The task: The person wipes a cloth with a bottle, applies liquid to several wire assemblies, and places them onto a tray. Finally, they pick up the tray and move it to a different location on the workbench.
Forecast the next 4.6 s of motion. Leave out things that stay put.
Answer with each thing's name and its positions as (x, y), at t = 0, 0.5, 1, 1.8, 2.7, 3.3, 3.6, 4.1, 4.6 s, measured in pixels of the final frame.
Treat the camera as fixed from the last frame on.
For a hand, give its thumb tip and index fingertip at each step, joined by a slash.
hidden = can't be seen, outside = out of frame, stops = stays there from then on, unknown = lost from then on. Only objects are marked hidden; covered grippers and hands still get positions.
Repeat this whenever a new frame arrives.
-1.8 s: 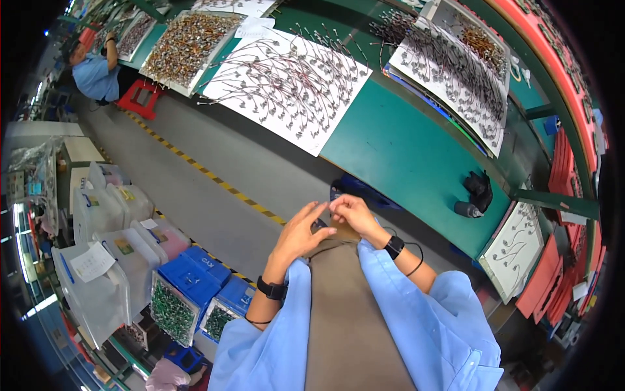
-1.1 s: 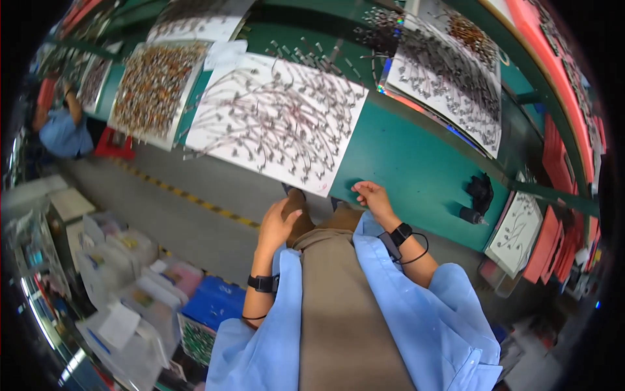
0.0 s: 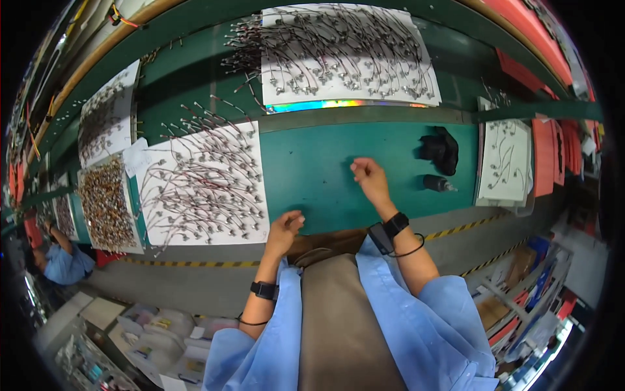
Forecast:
pair of red-white-black wire assemblies: hidden hidden (327, 67) (333, 65) (348, 62) (351, 73) (353, 78) (360, 96) (371, 141)
left hand: (300, 218)/(300, 216) (304, 182)/(309, 187) (284, 198)/(290, 197) (278, 188)/(293, 186) (307, 152)/(313, 144) (322, 171)/(325, 167) (316, 180)/(321, 177) (337, 148)/(333, 138) (374, 177)/(373, 153)
right hand: (353, 166)/(353, 165) (339, 88)/(345, 77) (328, 78)/(331, 69) (334, 78)/(338, 72) (350, 89)/(355, 76) (362, 89)/(359, 88) (358, 101)/(358, 98) (367, 123)/(368, 110) (389, 192)/(386, 171)

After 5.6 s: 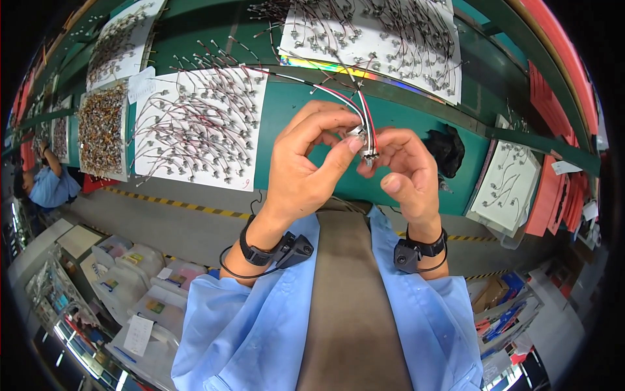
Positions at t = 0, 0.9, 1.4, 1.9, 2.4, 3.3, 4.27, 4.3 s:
pair of red-white-black wire assemblies: (355, 104) (367, 99) (365, 104) (360, 111) (371, 112) (382, 112) (380, 122) (380, 122)
left hand: (354, 143)/(357, 123) (373, 137)/(375, 123) (371, 146)/(375, 131) (366, 149)/(367, 137) (364, 149)/(369, 139) (356, 137)/(374, 133) stops
right hand: (377, 178)/(377, 146) (384, 146)/(385, 138) (384, 153)/(383, 147) unknown

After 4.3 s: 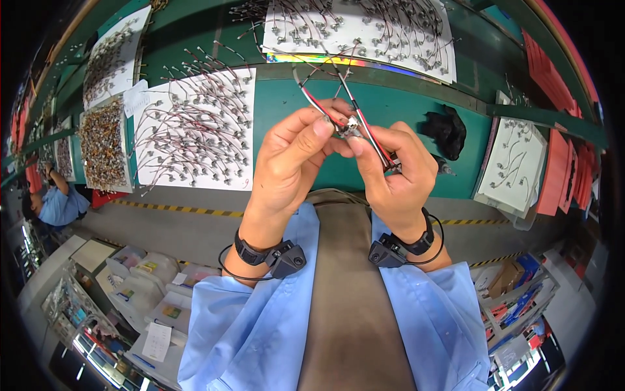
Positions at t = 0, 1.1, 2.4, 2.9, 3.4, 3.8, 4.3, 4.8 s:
pair of red-white-black wire assemblies: (344, 108) (351, 105) (359, 106) (357, 105) (355, 106) (351, 106) (347, 108) (344, 106)
left hand: (316, 122)/(340, 118) (346, 130)/(351, 121) (353, 139)/(360, 126) (353, 145)/(359, 127) (351, 151)/(358, 133) (347, 158)/(352, 142) (343, 165)/(348, 149) (338, 162)/(346, 147)
right hand: (352, 144)/(366, 133) (366, 135)/(379, 130) (373, 140)/(384, 137) (372, 144)/(383, 141) (371, 149)/(382, 147) (368, 156)/(378, 153) (366, 163)/(373, 161) (365, 155)/(370, 152)

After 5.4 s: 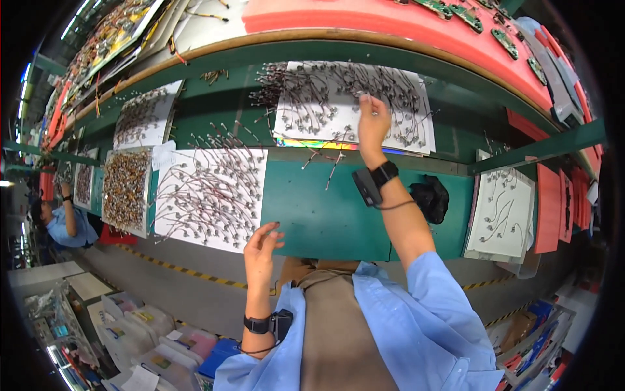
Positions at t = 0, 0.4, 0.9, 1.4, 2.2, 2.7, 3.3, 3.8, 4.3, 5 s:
pair of red-white-black wire assemblies: (342, 139) (331, 156) stops
left hand: (275, 233)/(277, 224) (271, 230)/(272, 222) (311, 245)/(312, 243) (335, 269)/(331, 269) (439, 317)/(434, 316) (506, 277)/(504, 277) (525, 260)/(522, 262) (410, 373)/(416, 364) outside/(280, 390) (125, 317)/(127, 315)
right hand: (365, 100)/(369, 102) (376, 144)/(387, 138) (337, 282)/(335, 282) (364, 308)/(362, 308) (444, 358)/(440, 357) (482, 334)/(477, 335) (513, 305)/(510, 307) (464, 334)/(463, 336) (310, 369)/(313, 365) (160, 283)/(162, 283)

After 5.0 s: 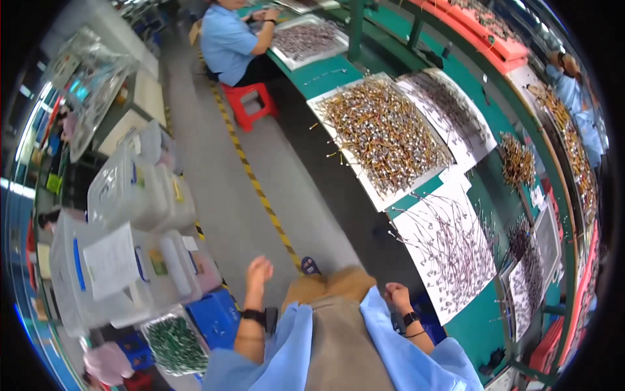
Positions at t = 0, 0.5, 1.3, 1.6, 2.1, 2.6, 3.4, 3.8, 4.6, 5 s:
single red-white-black wire assembly: (324, 75) (324, 75) (327, 63) (343, 87) (329, 272) (388, 347) (464, 363) (498, 336) (506, 351) (508, 351)
dark squeeze bottle with white nozzle: (485, 364) (485, 364) (485, 364) (485, 364) (485, 364) (485, 364) (485, 364) (485, 364) (508, 377) outside
left hand: (269, 259)/(266, 254) (304, 80)/(302, 82) (340, 39)/(339, 38) (343, 56)/(345, 53) (330, 294)/(333, 299) (417, 387)/(423, 390) outside (511, 372)/(512, 370) (519, 384)/(521, 381) (517, 388)/(520, 385)
right hand: (389, 286)/(387, 287) (368, 203)/(365, 203) (289, 158)/(288, 158) (306, 172)/(307, 176) (324, 338)/(334, 324) outside outside (492, 378)/(491, 373) (521, 386)/(520, 377) unknown

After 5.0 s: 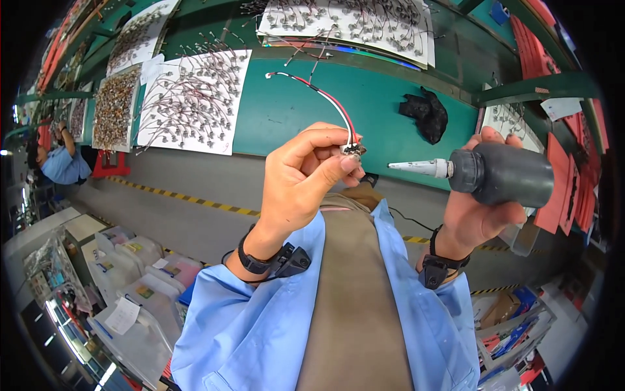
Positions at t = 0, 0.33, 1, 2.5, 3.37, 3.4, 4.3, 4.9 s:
single red-white-black wire assembly: (320, 92) (303, 93) (308, 88) (279, 97) (267, 100) (264, 98) (257, 105) (225, 127)
dark squeeze bottle with white nozzle: (493, 173) (484, 188) (484, 180) (428, 153) (391, 137) (391, 138) (360, 142) hidden
left hand: (348, 160)/(353, 140) (329, 165)/(334, 146) (331, 156)/(335, 137) (312, 171)/(316, 148) (302, 150)/(299, 131) (303, 149)/(300, 129) (304, 154)/(302, 135) (293, 160)/(285, 145)
right hand: (520, 219)/(507, 127) (487, 241)/(502, 136) (483, 218)/(501, 130) (411, 161)/(450, 110) (402, 126)/(375, 125) (400, 129)/(373, 129) (347, 164)/(355, 145) (314, 159)/(337, 125)

